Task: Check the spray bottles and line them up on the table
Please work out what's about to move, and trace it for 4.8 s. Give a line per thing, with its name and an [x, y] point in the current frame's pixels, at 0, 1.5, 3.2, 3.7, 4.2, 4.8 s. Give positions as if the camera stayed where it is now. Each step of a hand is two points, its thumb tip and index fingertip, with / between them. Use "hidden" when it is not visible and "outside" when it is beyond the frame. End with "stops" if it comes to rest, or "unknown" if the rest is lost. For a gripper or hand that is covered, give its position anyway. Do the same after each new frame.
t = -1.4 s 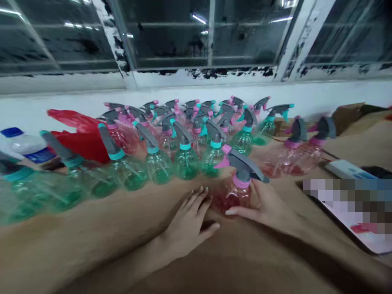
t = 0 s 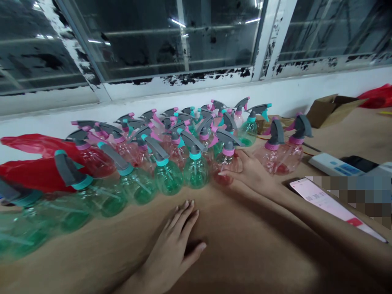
pink spray bottle with grey trigger head: [269, 153] [270, 167] [275, 212] [275, 212] [275, 212] [282, 214]
left hand: [203, 243]/[199, 214] [215, 229]/[219, 214] [247, 212]/[240, 189] [245, 209]/[240, 188] [231, 182]/[230, 172] [230, 165]/[233, 150]
right hand: [221, 170]/[226, 152] [271, 169]/[274, 156] [264, 192]/[263, 190] unknown

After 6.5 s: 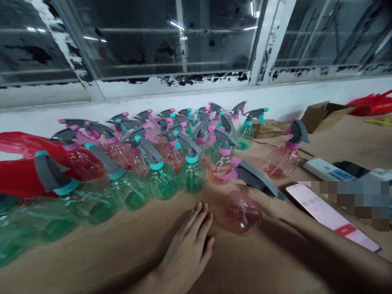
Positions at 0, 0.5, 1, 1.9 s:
pink spray bottle with grey trigger head: [256, 210] [243, 203] [241, 205] [238, 213]

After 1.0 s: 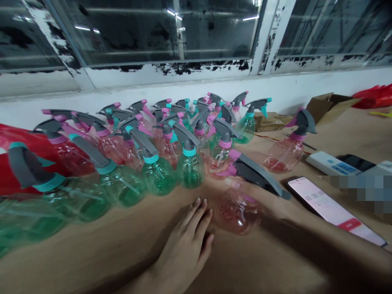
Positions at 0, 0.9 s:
pink spray bottle with grey trigger head: [243, 202] [239, 210]
right hand: [228, 181]/[217, 175] [224, 195]/[217, 193]

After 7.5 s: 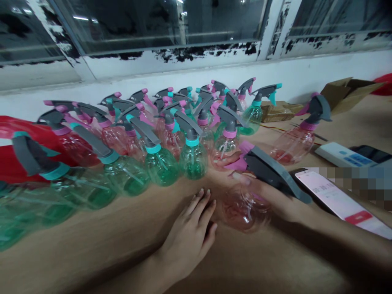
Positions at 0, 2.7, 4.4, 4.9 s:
right hand: [234, 185]/[225, 182] [233, 177]/[225, 183] [228, 181]/[217, 180] [234, 195]/[223, 172]

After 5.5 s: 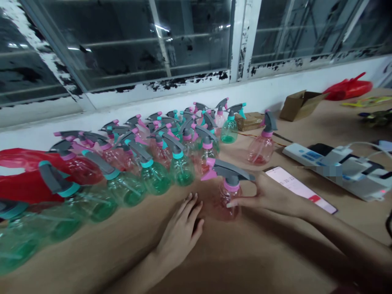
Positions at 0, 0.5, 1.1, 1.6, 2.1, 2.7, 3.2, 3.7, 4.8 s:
pink spray bottle with grey trigger head: [229, 194] [240, 155] [230, 147] stops
pink spray bottle with grey trigger head: [263, 144] [263, 144] [263, 144] [263, 141] [257, 142] [256, 168] [198, 206] [199, 219] hidden
left hand: [200, 219]/[203, 203] [213, 217]/[218, 203] [221, 207]/[225, 195] [229, 197]/[233, 187] [239, 192]/[247, 183] [234, 203]/[230, 180] [210, 234]/[191, 194] [213, 251]/[194, 202] [199, 239]/[191, 204]
right hand: [232, 205]/[226, 187] [240, 156]/[239, 149] [230, 144]/[230, 141] [255, 151]/[254, 151] [258, 132]/[261, 125] [263, 156]/[257, 150] [195, 210]/[193, 197] [174, 223]/[154, 199] unknown

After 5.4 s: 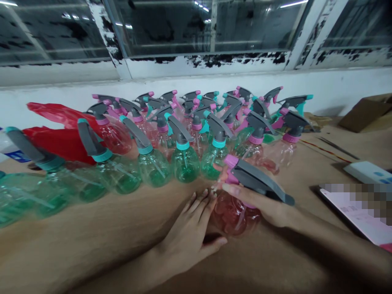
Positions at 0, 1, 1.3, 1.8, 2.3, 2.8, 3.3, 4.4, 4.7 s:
right hand: [227, 190]/[222, 190] [228, 192]/[216, 185] [229, 192]/[220, 184] [228, 191]/[220, 185] [228, 189]/[217, 183] [234, 179]/[238, 190] [231, 186]/[223, 172] stops

